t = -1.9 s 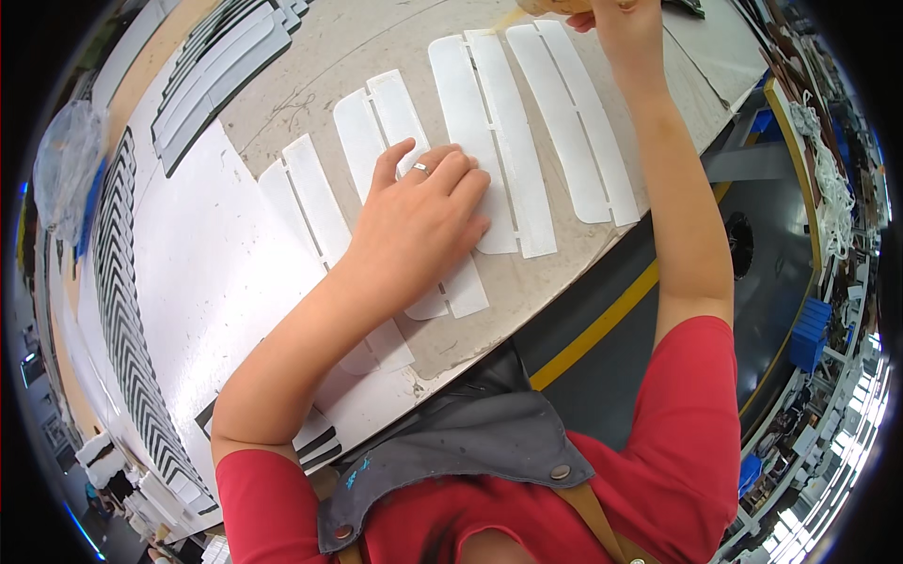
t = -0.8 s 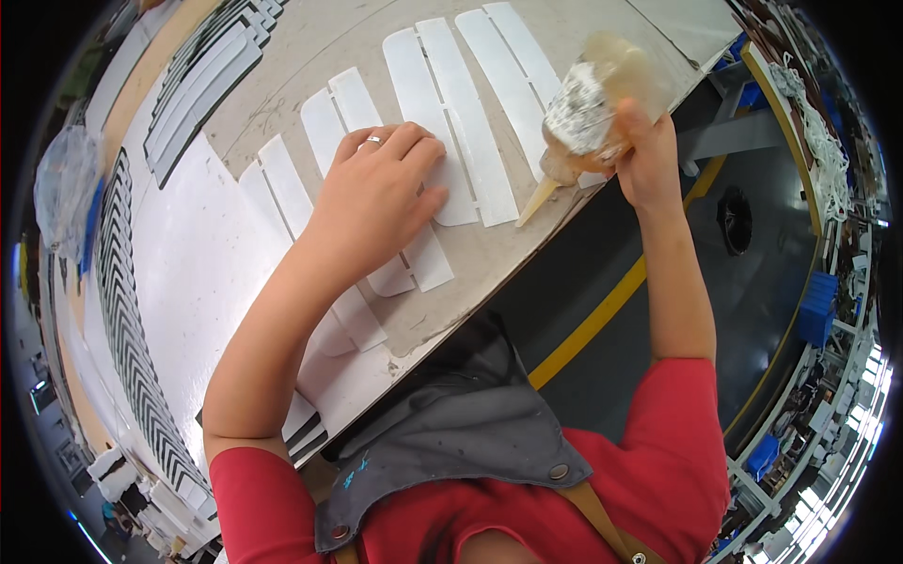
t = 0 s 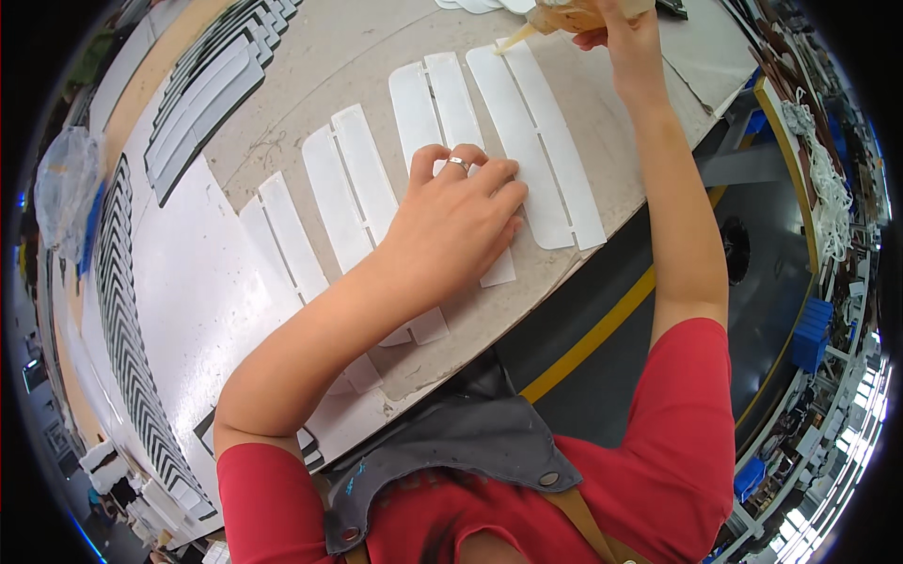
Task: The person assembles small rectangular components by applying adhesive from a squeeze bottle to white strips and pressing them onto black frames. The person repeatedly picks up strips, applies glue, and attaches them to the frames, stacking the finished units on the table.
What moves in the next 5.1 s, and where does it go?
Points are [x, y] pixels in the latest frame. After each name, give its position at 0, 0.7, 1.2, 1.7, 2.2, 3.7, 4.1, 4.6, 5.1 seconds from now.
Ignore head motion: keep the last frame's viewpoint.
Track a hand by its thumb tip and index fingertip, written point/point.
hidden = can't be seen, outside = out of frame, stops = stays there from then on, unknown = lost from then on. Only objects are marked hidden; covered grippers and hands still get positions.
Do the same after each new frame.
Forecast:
amber glue squeeze bottle: [578, 11] [638, 112] [612, 30] [597, 26] [663, 135] [615, 28] [662, 82] [688, 165] [624, 117]
left hand: [502, 220]/[515, 193] [498, 211]/[509, 188] [496, 211]/[508, 189] [498, 215]/[513, 191] [498, 209]/[511, 187] [497, 214]/[512, 191] [496, 209]/[508, 189] [505, 193]/[509, 175] [384, 216]/[374, 195]
right hand: outside [663, 111]/[645, 95] outside [609, 0]/outside [673, 145]/[665, 111] [622, 8]/outside [675, 76]/[670, 65] [723, 169]/[706, 144] [622, 93]/[651, 72]

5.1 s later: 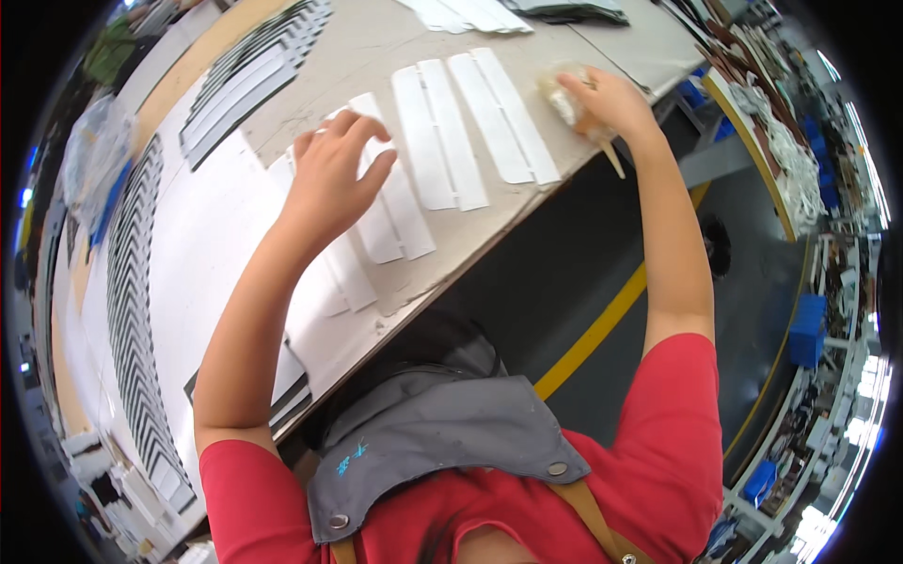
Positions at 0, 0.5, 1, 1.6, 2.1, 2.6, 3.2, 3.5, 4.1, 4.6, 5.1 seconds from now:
white slotted strip: [333, 268] [333, 268] [297, 246] [170, 341] [237, 346] [190, 390] [215, 381] [217, 379] [220, 379] [213, 378] [212, 377]
left hand: [389, 156]/[383, 144] [328, 308]/[322, 298] [331, 296]/[331, 290] [171, 383]/[165, 375] [215, 417]/[204, 413] [203, 408]/[196, 410] [229, 425]/[214, 406] [231, 425]/[215, 403] [229, 422]/[214, 400] [226, 422]/[215, 405] [251, 392]/[242, 381]
right hand: [566, 80]/[593, 66] [504, 87]/[509, 55] [355, 195]/[352, 168] [251, 260]/[269, 219] [289, 337]/[270, 271] [279, 360]/[247, 299] [300, 346]/[277, 327] [301, 345]/[278, 329] [304, 345]/[283, 327] [297, 348]/[277, 324] [239, 341]/[230, 330]

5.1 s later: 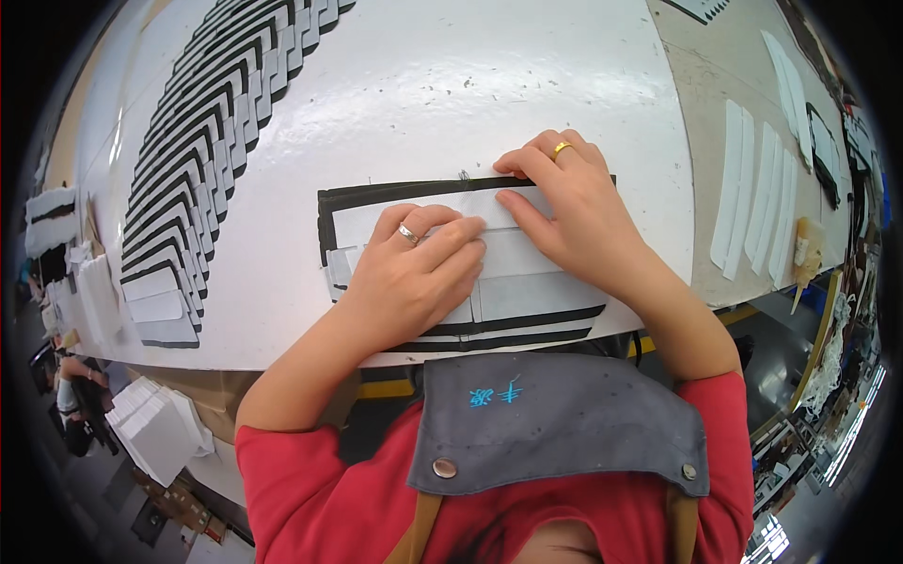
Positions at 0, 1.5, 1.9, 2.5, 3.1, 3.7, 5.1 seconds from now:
white slotted strip: [487, 233] [468, 239] [456, 245] [470, 236] [476, 247] [495, 246] [507, 256]
black-edged gray rectangular panel: [480, 261] [480, 261] [480, 261] [480, 261] [474, 267] [488, 267] [501, 273]
left hand: [462, 265]/[476, 249] [455, 248]/[440, 259] [449, 268]/[441, 248] [410, 290]/[391, 242] [368, 236]/[356, 185] [391, 214]/[402, 188] [382, 199]/[354, 147]
right hand: [514, 196]/[515, 174] [501, 238]/[466, 218] [500, 253]/[457, 231] [586, 241]/[581, 186] [609, 210]/[603, 207] [573, 220]/[570, 192] [560, 210]/[569, 212]

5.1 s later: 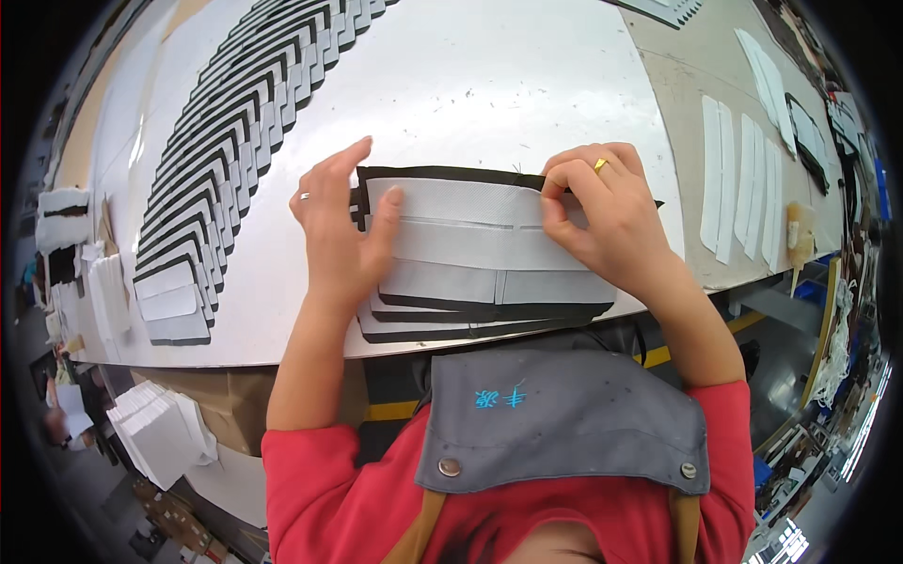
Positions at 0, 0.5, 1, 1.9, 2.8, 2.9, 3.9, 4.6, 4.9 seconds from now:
white slotted strip: [508, 227] [524, 194] outside outside outside outside outside stops
white slotted strip: [773, 204] [773, 204] [773, 204] [773, 204] [773, 204] [773, 204] [773, 204] [766, 194] [782, 184]
black-edged gray rectangular panel: [504, 247] [513, 213] [590, 9] outside outside outside outside stops
left hand: [395, 192]/[372, 144] [378, 166]/[369, 122] outside outside outside outside outside [720, 153]/[741, 157] [769, 230]/[788, 231]
right hand: [554, 196]/[562, 194] [594, 185]/[597, 164] [668, 20]/[663, 22] outside outside outside [781, 242]/[781, 240] [753, 249]/[752, 245] [774, 250]/[777, 248]

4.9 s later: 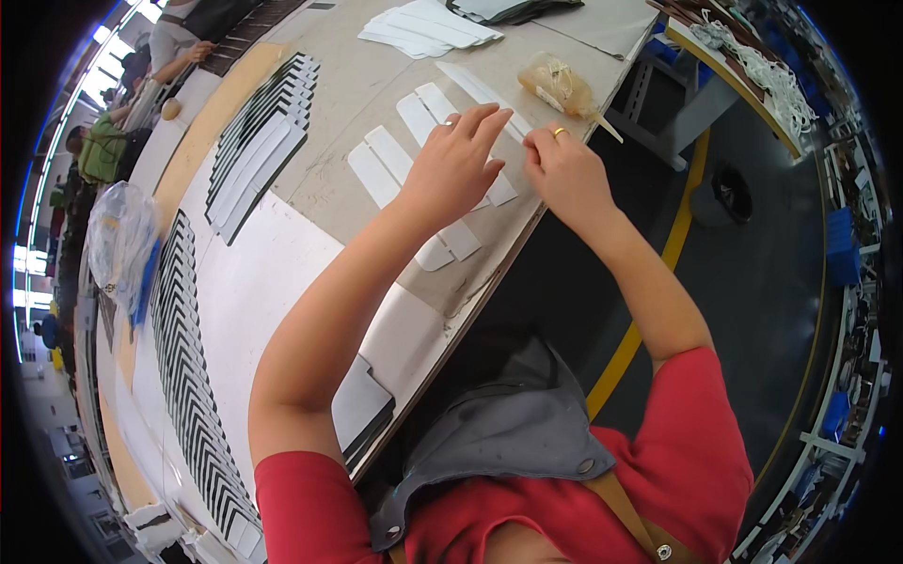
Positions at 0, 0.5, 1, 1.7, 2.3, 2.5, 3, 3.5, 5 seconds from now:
amber glue squeeze bottle: [559, 86] [559, 86] [559, 86] [559, 86] [559, 86] [559, 86] [559, 86] [559, 86] [239, 310]
white slotted strip: [480, 93] [155, 177] [157, 300] [257, 277] [285, 250] [497, 104] [555, 53] [647, 55] [548, 101]
left hand: [495, 155]/[507, 127] [120, 210]/[120, 214] [143, 359]/[143, 352] [213, 353]/[216, 339] [246, 299]/[261, 284] [258, 304]/[279, 289] [301, 296]/[314, 287] [548, 92]/[575, 62] [253, 313]/[222, 296]
right hand: [534, 150]/[533, 145] [559, 175]/[559, 160] [548, 191]/[540, 170] [360, 283]/[329, 277] [371, 247]/[355, 247] [472, 82]/[475, 67] [569, 45]/[569, 44] [689, 77]/[679, 73] [580, 135]/[569, 133]

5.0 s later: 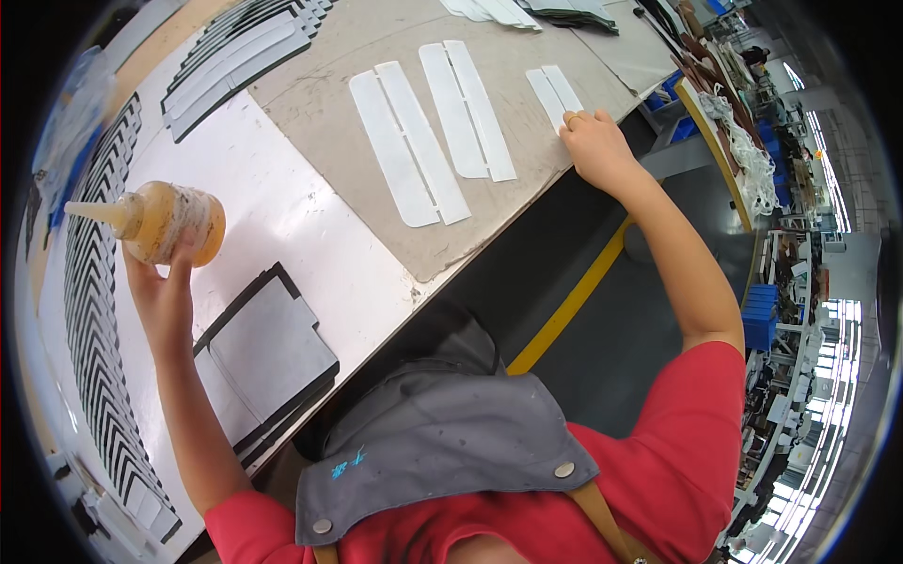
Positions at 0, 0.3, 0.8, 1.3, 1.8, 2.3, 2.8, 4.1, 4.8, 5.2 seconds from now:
amber glue squeeze bottle: [169, 224] [211, 138] [319, 87] [309, 95] stops
white slotted strip: [559, 102] [693, 129] [589, 108] [500, 41] [191, 313] [181, 374] [148, 371] [246, 364] stops
left hand: [186, 231]/[152, 204] [241, 152]/[206, 118] [337, 98]/[300, 70] [207, 187]/[237, 172] [176, 379]/[174, 359] [160, 452]/[141, 431] [134, 451]/[124, 432] [218, 426]/[201, 402] [215, 424]/[202, 404] [260, 390]/[249, 359]
right hand: [579, 142]/[567, 137] [712, 99]/[700, 86] [605, 121]/[605, 111] [480, 148]/[457, 120] [298, 261]/[243, 233] [251, 262]/[258, 215] [222, 276]/[223, 219] [336, 327]/[305, 314] [331, 327]/[297, 310] [324, 323]/[291, 302]

